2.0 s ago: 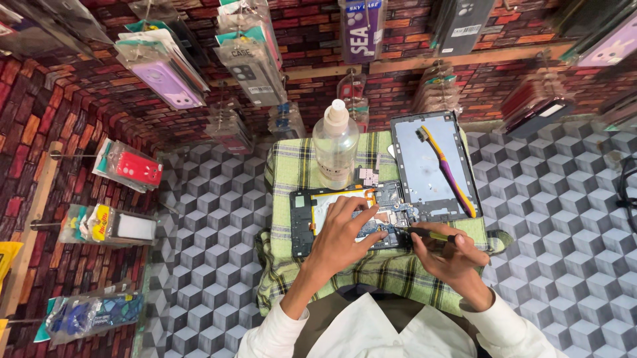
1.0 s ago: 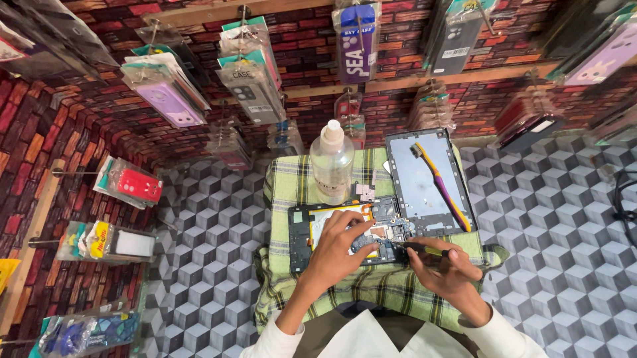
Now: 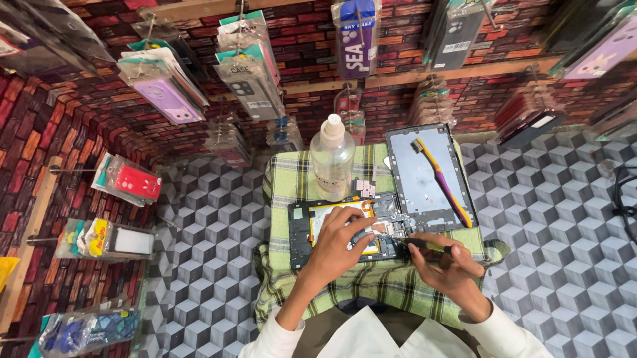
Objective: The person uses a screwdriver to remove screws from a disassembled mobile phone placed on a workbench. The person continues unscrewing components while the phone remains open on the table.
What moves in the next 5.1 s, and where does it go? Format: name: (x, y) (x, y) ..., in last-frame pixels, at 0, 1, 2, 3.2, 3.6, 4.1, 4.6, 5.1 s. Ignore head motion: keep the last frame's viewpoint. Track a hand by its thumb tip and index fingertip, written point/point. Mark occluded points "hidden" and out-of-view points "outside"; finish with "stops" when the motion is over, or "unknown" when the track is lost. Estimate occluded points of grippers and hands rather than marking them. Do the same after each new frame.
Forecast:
black and green screwdriver: (423, 244) (424, 241) (425, 237) (427, 223) (428, 224) (426, 224) (423, 227) (430, 225)
right hand: (410, 243)/(452, 244) (411, 243)/(452, 243) (417, 243)/(450, 241) (419, 232)/(455, 210) (420, 230)/(458, 211) (418, 232)/(455, 212) (413, 237)/(449, 215) (421, 232)/(460, 213)

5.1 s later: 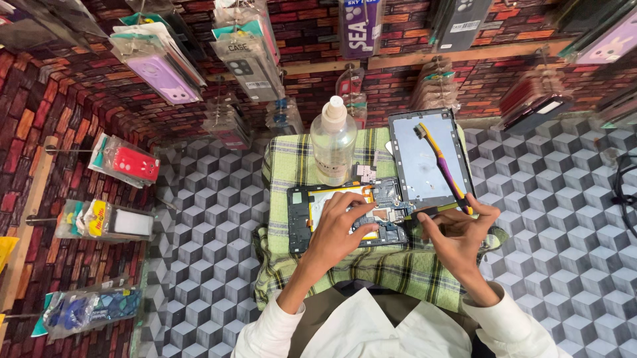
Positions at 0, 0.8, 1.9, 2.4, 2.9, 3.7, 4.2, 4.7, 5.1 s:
black and green screwdriver: (433, 211) (431, 211) (433, 210) (433, 208) (433, 207) (438, 206) (436, 208) (431, 214) (425, 226)
right hand: (424, 218)/(465, 199) (423, 219)/(462, 198) (425, 217)/(466, 198) (424, 217)/(464, 196) (424, 215)/(464, 194) (431, 212)/(474, 201) (428, 214)/(470, 201) (425, 221)/(467, 207) (421, 233)/(455, 225)

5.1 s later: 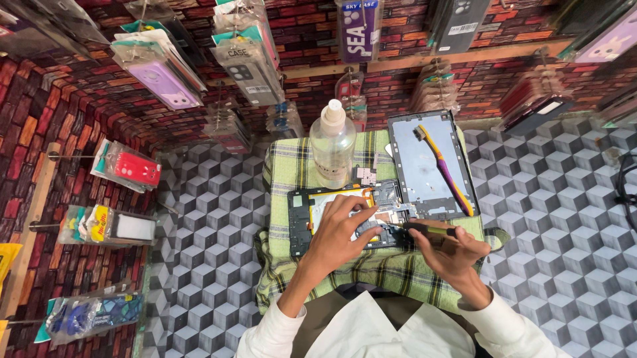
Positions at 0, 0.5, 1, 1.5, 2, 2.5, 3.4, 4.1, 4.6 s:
black and green screwdriver: (423, 228) (421, 231) (418, 234) (411, 240) (413, 236) (419, 231) (436, 228) (431, 227) (423, 232)
right hand: (420, 235)/(453, 227) (411, 234)/(455, 234) (407, 235)/(451, 237) (403, 241)/(443, 258) (403, 235)/(447, 245) (409, 232)/(447, 242) (424, 229)/(462, 236) (422, 231)/(459, 231) (416, 235)/(455, 234)

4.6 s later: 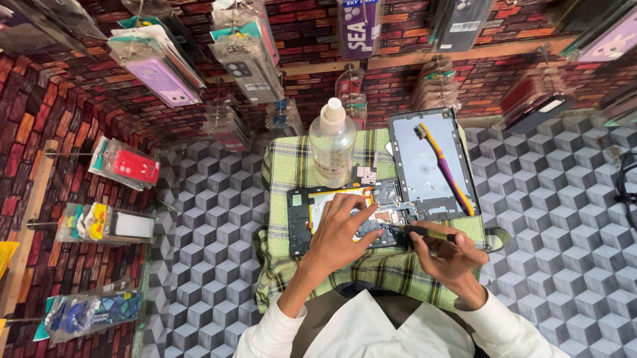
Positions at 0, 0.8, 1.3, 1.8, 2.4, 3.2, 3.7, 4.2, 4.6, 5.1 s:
black and green screwdriver: (424, 232) (410, 253) (413, 248) (414, 232) (424, 229) (423, 227) (422, 225) (416, 228) (406, 232) (400, 234)
left hand: (379, 234)/(376, 208) (376, 234)/(375, 205) (377, 234)/(376, 207) (380, 236)/(378, 208) (380, 236)/(378, 207) (379, 235)/(376, 209) (379, 236)/(376, 209) (372, 233)/(371, 203) (371, 234)/(369, 202) (370, 233)/(368, 195)
right hand: (417, 234)/(456, 234) (415, 265)/(404, 238) (398, 241)/(438, 261) (403, 238)/(440, 238) (416, 234)/(458, 224) (412, 233)/(451, 221) (410, 231)/(448, 218) (407, 236)/(439, 227) (396, 235)/(426, 234) (391, 236)/(420, 239)

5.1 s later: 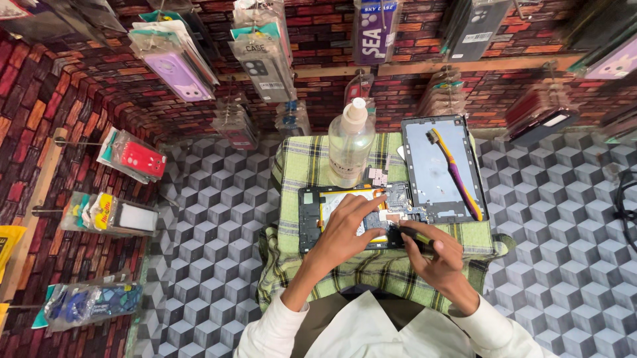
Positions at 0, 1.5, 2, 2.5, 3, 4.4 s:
black and green screwdriver: (415, 234) (416, 231) (401, 224) (418, 217) (438, 217) (454, 226)
left hand: (383, 233)/(384, 195) (384, 235)/(386, 201) (384, 235)/(386, 207) (384, 234)/(385, 203) (385, 231)/(387, 200) (377, 220)/(387, 204)
right hand: (404, 236)/(437, 239) (404, 233)/(439, 235) (408, 234)/(430, 230) (433, 225)/(441, 217) (457, 216)/(459, 213) (458, 225)/(474, 220)

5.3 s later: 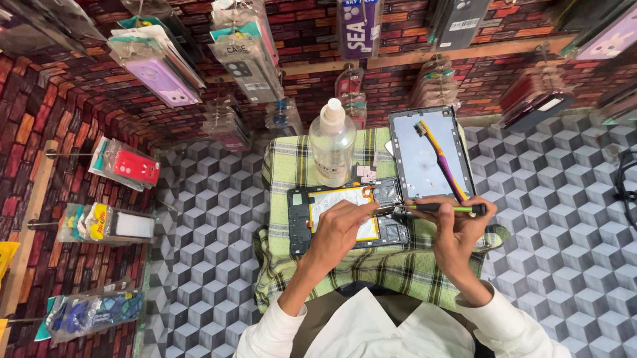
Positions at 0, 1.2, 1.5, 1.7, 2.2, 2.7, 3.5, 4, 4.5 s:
black and green screwdriver: (446, 208) (419, 217) (422, 210) (423, 208) (426, 207) (403, 227) (429, 205) (428, 206) (434, 202)
left hand: (364, 219)/(375, 203) (364, 218)/(372, 200) (363, 217)/(366, 195) (365, 216)/(363, 206) (364, 216)/(364, 206) (362, 217)/(365, 206) (367, 222)/(368, 196) (374, 227)/(369, 192) (371, 223)/(365, 196)
right hand: (447, 204)/(462, 204) (415, 216)/(433, 214) (421, 208)/(440, 206) (422, 206)/(442, 202) (426, 204)/(442, 198) (401, 225)/(419, 228) (427, 203)/(447, 192) (426, 205)/(437, 200) (435, 200)/(440, 196)

